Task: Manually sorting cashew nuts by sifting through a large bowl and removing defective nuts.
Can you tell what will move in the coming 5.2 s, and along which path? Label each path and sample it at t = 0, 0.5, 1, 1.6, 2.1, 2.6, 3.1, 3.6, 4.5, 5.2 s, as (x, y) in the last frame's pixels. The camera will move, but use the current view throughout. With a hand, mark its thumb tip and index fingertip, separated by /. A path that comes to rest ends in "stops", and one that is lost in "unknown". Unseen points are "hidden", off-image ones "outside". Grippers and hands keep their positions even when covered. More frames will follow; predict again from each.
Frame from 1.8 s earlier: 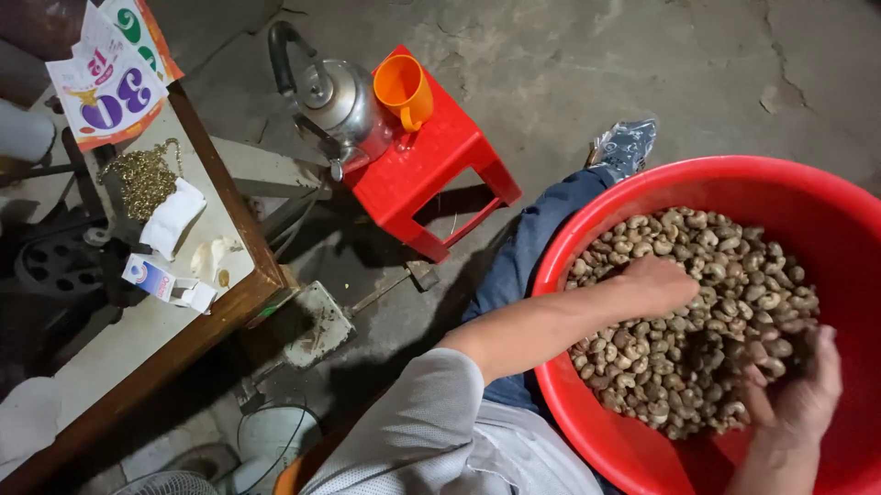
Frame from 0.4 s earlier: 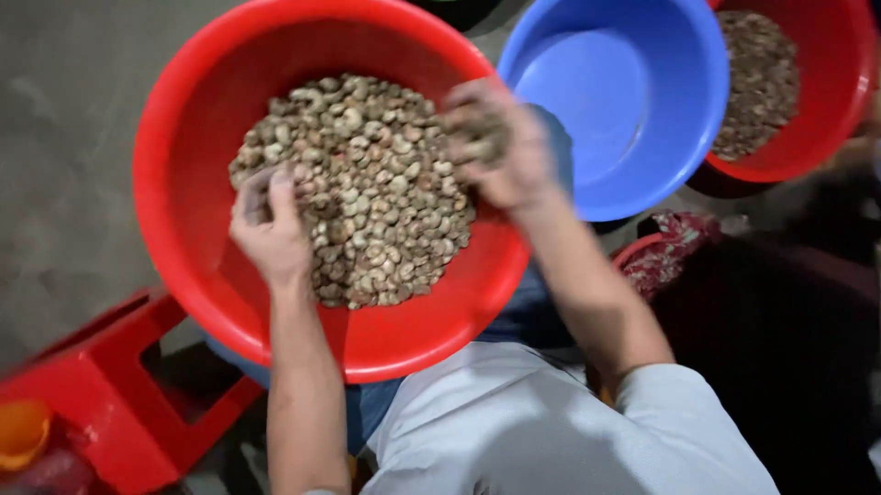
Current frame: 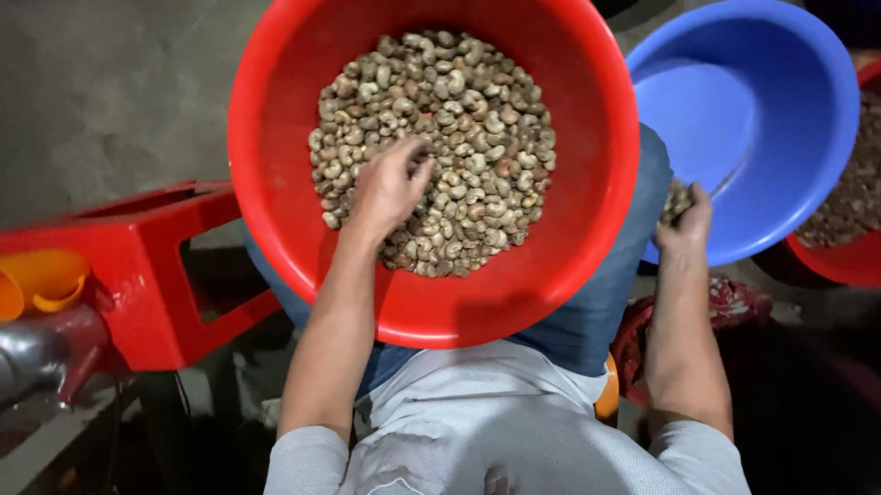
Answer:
left hand: (429, 165)/(427, 143) (436, 169)/(440, 160) (449, 165)/(452, 146) (420, 134)/(424, 126) (435, 172)/(434, 172) (430, 143)/(434, 152) (432, 173)/(430, 177) (428, 173)/(425, 176) (409, 129)/(422, 171) (386, 117)/(407, 107)
right hand: (698, 185)/(686, 188) (697, 138)/(716, 122) (455, 171)/(468, 150) (468, 197)/(470, 176) (537, 117)/(504, 126) (480, 179)/(497, 163) (474, 181)/(491, 133) (466, 156)/(477, 160) (481, 94)/(491, 141) (449, 149)/(458, 148)

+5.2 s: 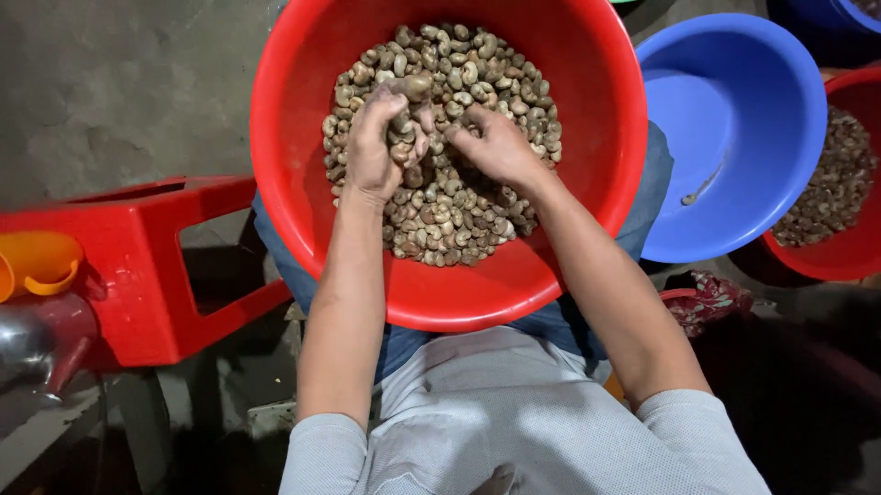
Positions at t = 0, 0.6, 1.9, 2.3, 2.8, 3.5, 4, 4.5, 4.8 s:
handful of cashew nuts: (406, 124) (484, 137) hidden hidden hidden hidden hidden hidden hidden
handful of cashew nuts: hidden hidden hidden hidden hidden (423, 112) (434, 117) (446, 122) hidden
left hand: (402, 94)/(421, 87) (472, 114)/(484, 86) (442, 118)/(439, 92) (436, 100)/(439, 99) (450, 126)/(447, 102) (419, 90)/(431, 101) (477, 144)/(459, 137) (450, 92)/(458, 104) (465, 125)/(467, 124)
right hand: (457, 134)/(465, 135) (488, 74)/(452, 88) (724, 95)/(734, 72) (497, 123)/(508, 94) (530, 72)/(516, 94) (510, 144)/(499, 138) (545, 70)/(519, 65) (501, 140)/(513, 123) (489, 123)/(512, 128)

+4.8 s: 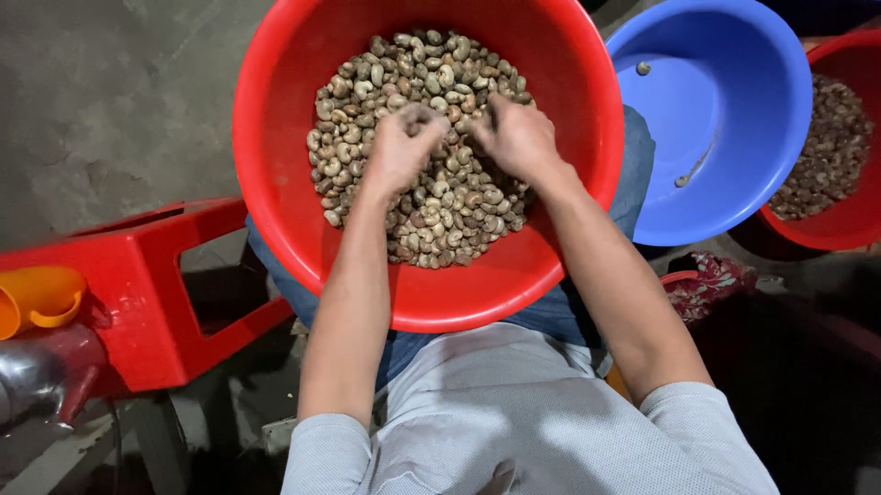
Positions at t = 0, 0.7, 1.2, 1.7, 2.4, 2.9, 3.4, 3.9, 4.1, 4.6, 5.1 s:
handful of cashew nuts: hidden hidden hidden hidden (476, 129) (469, 148) (672, 113) (659, 182) hidden hidden hidden
left hand: (442, 128)/(444, 127) (461, 168)/(457, 155) (456, 175)/(454, 157) (456, 166)/(446, 147) (471, 125)/(462, 111) (493, 141)/(494, 101) (460, 165)/(451, 170) (462, 198)/(459, 180) (465, 207)/(466, 184) (456, 161)/(459, 158) (470, 203)/(457, 191)
right hand: (468, 123)/(491, 126) (484, 136)/(490, 125) (484, 162)/(487, 146) (473, 139)/(486, 126) (498, 81)/(476, 122) (489, 95)/(469, 119) (718, 66)/(678, 70) (678, 156)/(663, 164) (689, 130)/(697, 139) (504, 159)/(512, 146) (496, 182)/(487, 162)

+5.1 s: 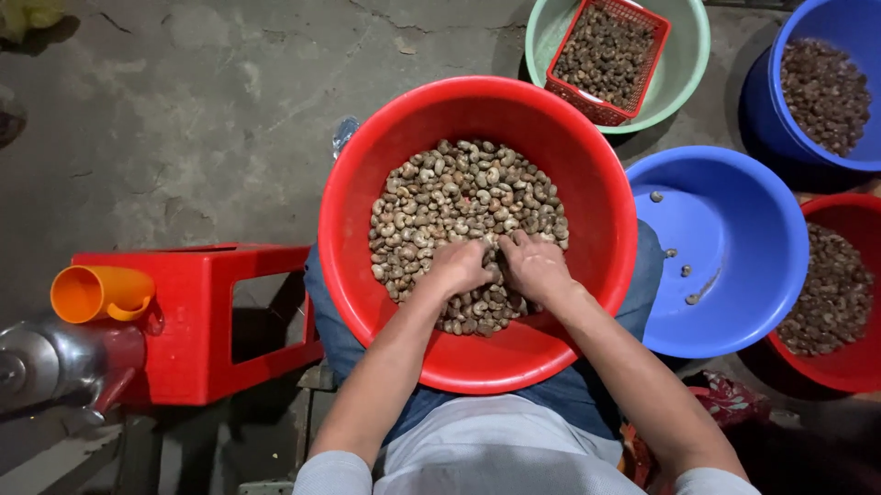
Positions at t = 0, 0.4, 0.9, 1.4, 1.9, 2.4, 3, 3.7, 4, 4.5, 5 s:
left hand: (489, 277)/(478, 267) (488, 283)/(474, 275) (485, 283)/(473, 274) (482, 290)/(472, 277) (493, 252)/(484, 258) (501, 271)/(488, 263) (483, 283)/(482, 272) (468, 205)/(470, 213) (476, 215)/(475, 219) (466, 251)/(468, 237) (469, 247)/(462, 236)
right hand: (513, 264)/(507, 246) (527, 273)/(525, 252) (524, 244)/(516, 235) (504, 277)/(511, 259) (503, 283)/(515, 270) (524, 221)/(523, 223) (509, 265)/(517, 250) (506, 253)/(519, 246) (540, 209)/(525, 209) (506, 240)/(515, 228) (504, 261)/(511, 250)

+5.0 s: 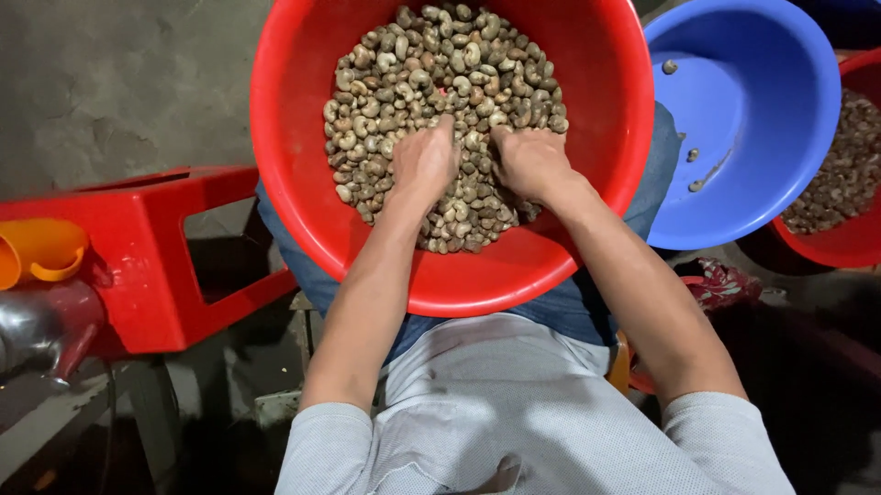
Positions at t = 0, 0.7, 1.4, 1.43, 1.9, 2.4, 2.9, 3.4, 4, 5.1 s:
handful of cashew nuts: hidden hidden hidden hidden (489, 154) (511, 135) (793, 148) (674, 190) (694, 181) hidden
left hand: (456, 149)/(446, 136) (448, 154)/(445, 153) (461, 179)/(450, 178) (461, 172)/(449, 171) (458, 81)/(460, 88) (470, 118)/(475, 96) (504, 173)/(506, 147) (511, 190)/(509, 171) (511, 171)/(507, 165) (488, 138)/(481, 129)
right hand: (497, 164)/(505, 149) (498, 101)/(500, 128) (488, 173)/(497, 150) (486, 171)/(498, 151) (496, 118)/(481, 126) (540, 86)/(513, 113) (870, 112)/(815, 103) (702, 178)/(683, 175) (760, 135)/(760, 129) (523, 125)/(536, 114)

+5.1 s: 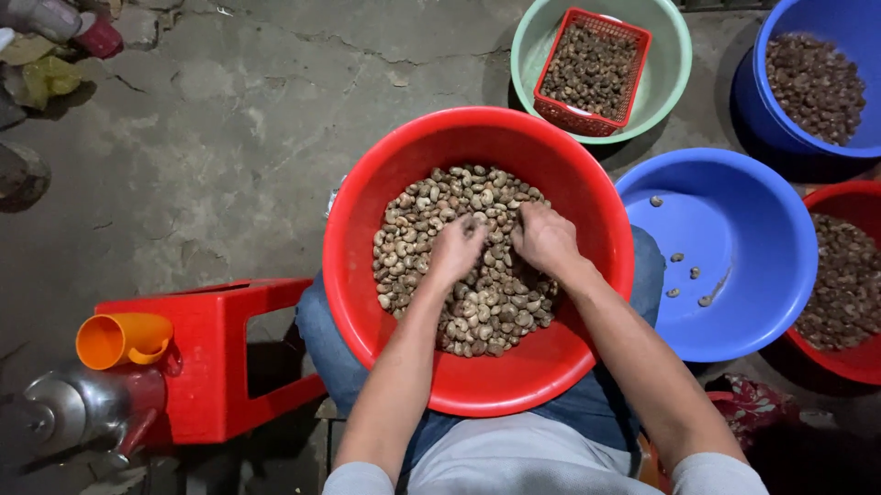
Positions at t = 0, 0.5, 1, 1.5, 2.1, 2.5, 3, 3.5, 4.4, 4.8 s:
handful of cashew nuts: hidden hidden hidden hidden (459, 224) (453, 227) (445, 227) (436, 227) (468, 241) (472, 242)
left hand: (487, 236)/(482, 231) (496, 256)/(486, 248) (486, 238)/(477, 232) (469, 225)/(467, 222) (475, 218)/(471, 213) (452, 197)/(462, 212) (463, 240)/(466, 229) (435, 205)/(444, 200) (465, 250)/(472, 223) (474, 253)/(467, 240)
right hand: (516, 229)/(526, 220) (522, 193)/(522, 209) (516, 240)/(525, 217) (519, 199)/(520, 207) (503, 237)/(520, 219) (520, 200)/(521, 211) (505, 206)/(507, 205) (488, 232)/(497, 224) (484, 227)/(494, 226) (514, 181)/(509, 197)

